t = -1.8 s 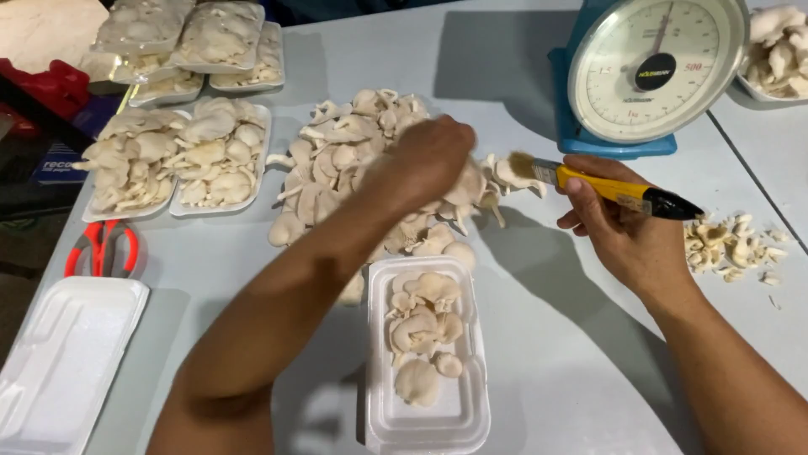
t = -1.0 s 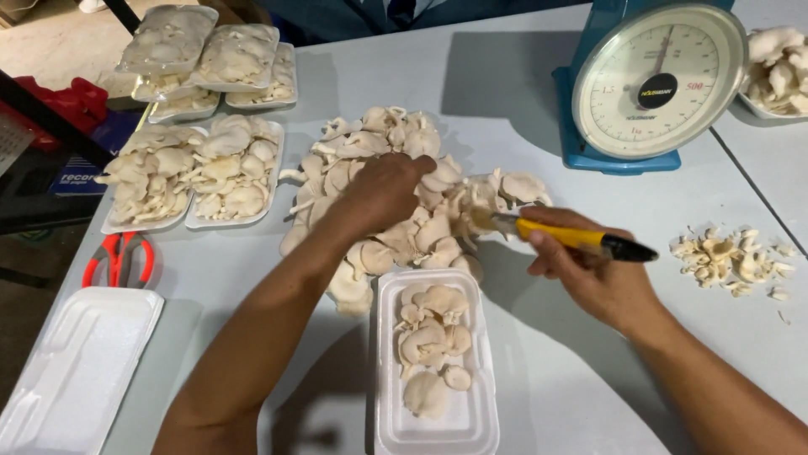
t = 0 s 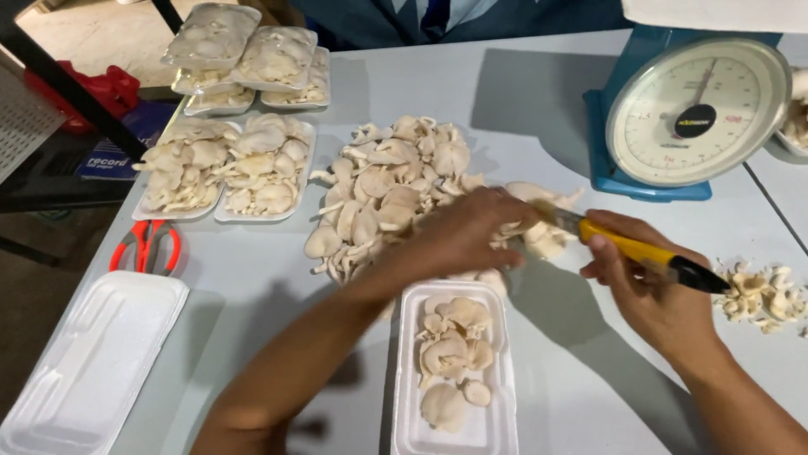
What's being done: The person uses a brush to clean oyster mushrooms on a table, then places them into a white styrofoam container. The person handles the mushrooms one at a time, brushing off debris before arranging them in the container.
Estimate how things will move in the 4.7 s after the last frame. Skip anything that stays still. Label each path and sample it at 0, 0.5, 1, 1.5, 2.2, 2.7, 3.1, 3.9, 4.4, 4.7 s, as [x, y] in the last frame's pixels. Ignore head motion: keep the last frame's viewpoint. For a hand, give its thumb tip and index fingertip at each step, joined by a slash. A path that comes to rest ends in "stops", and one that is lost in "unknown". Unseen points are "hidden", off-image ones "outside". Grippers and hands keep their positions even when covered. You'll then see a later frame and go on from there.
yellow and black paintbrush: [625, 245] [562, 278] [588, 279] [590, 284] [598, 282] [599, 275] stops
small long-stemmed oyster mushroom: hidden hidden hidden hidden [400, 159] [420, 204] [422, 266] [427, 403] stops
left hand: [520, 260]/[545, 228] [411, 189]/[442, 196] [526, 199]/[509, 205] [422, 170]/[435, 181] [415, 169]/[423, 169] [440, 217]/[441, 215] [438, 391]/[444, 379] [426, 311]/[409, 332] [405, 126]/[433, 124] [417, 128]/[430, 131]
right hand: [595, 240]/[592, 217] [543, 285]/[530, 255] [555, 278]/[548, 255] [557, 283]/[550, 260] [563, 281]/[557, 256] [561, 274]/[553, 254] [555, 266]/[552, 249] [561, 268]/[556, 250] stops

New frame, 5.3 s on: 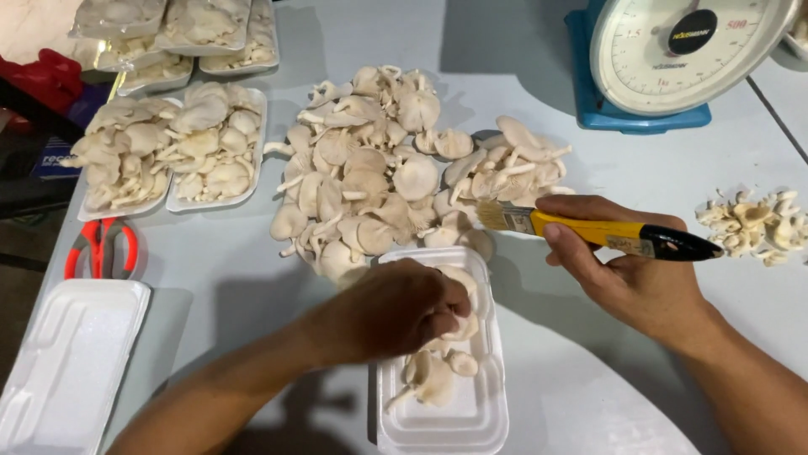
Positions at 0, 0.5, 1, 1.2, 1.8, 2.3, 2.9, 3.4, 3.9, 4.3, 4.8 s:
left hand: [452, 319]/[458, 320] [397, 96]/[419, 111] [415, 80]/[427, 77] [429, 75]/[441, 78] [417, 100]/[426, 95] [400, 105]/[424, 118] [390, 112]/[411, 121] [374, 129]/[404, 125] [382, 138]/[397, 137] [386, 137]/[397, 138] [387, 100]/[380, 95]

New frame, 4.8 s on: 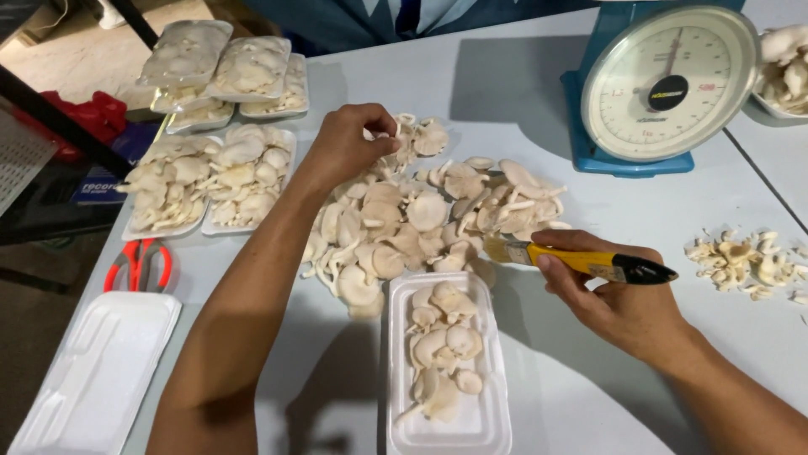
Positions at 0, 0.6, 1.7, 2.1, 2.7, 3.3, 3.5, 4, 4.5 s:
yellow and black paintbrush: [579, 262] [574, 268] [572, 277] [573, 278] stops
broad smooth oyster mushroom: [428, 210] [428, 210] [423, 215] [450, 175] [473, 192] stops
left hand: [399, 145]/[394, 141] [435, 423]/[461, 376] [408, 203]/[393, 212] [420, 161]/[426, 170] [400, 174]/[424, 172] [445, 348]/[446, 369] [409, 216]/[404, 248] [410, 238]/[443, 225] [400, 352]/[423, 334]
right hand: [542, 263]/[535, 245] [532, 268]/[528, 245] [532, 275]/[525, 256] stops

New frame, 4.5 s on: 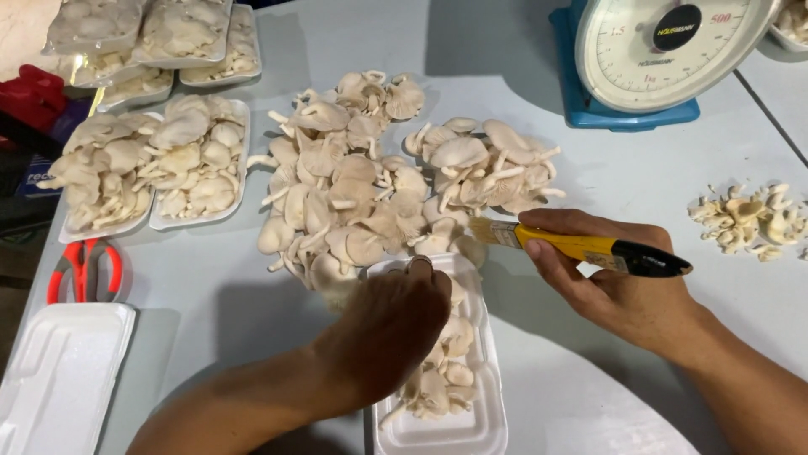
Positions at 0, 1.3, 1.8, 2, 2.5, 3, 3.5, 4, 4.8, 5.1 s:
oval-capped oyster mushroom: hidden hidden [409, 180] [437, 249] [462, 415] stops
left hand: [393, 329]/[416, 310] [379, 141]/[389, 150] [403, 175]/[411, 161] [434, 255]/[456, 244] [467, 418]/[463, 416] outside [511, 387]/[461, 406] [381, 211]/[380, 211] [379, 172]/[390, 168] [343, 194]/[346, 186]

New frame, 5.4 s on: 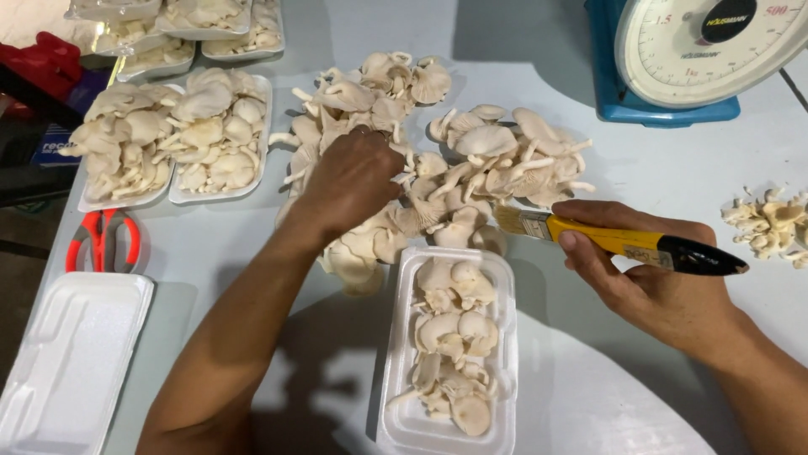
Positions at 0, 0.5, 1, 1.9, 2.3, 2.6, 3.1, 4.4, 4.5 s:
yellow and black paintbrush: [616, 243] [619, 242] [619, 242] [620, 243] [620, 242] [618, 237] [624, 236] [633, 237] [630, 239]
left hand: [395, 188]/[375, 193] [371, 137]/[371, 146] [422, 153]/[424, 143] [379, 161]/[389, 179] [371, 171]/[374, 186] [373, 141]/[374, 166] [444, 401]/[430, 403] [363, 150]/[364, 171] [370, 163]/[374, 182]
right hand: [565, 240]/[556, 217] [570, 240]/[562, 213] [570, 238]/[561, 215] [571, 239]/[562, 213] [571, 241]/[560, 216] [568, 239]/[562, 208] stops

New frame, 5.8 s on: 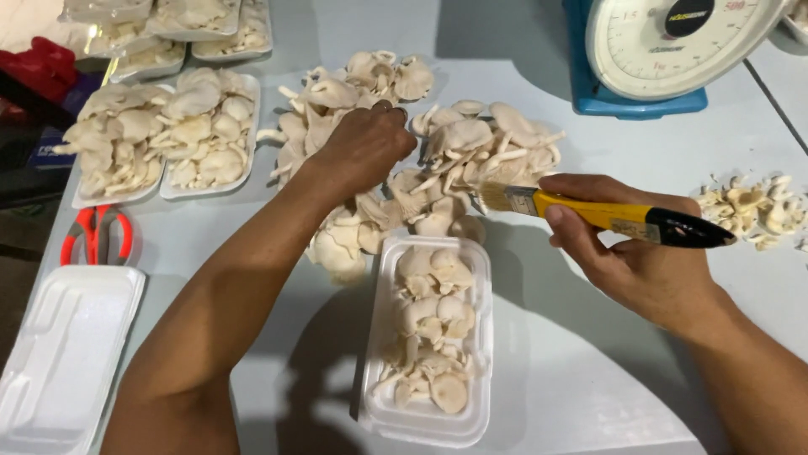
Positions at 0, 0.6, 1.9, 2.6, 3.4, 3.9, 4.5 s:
left hand: [371, 149]/[385, 154] [365, 112]/[383, 100] [382, 149]/[388, 149] [419, 169]/[429, 168] [325, 235]/[343, 233] [379, 128]/[397, 120] [417, 92]/[421, 83]

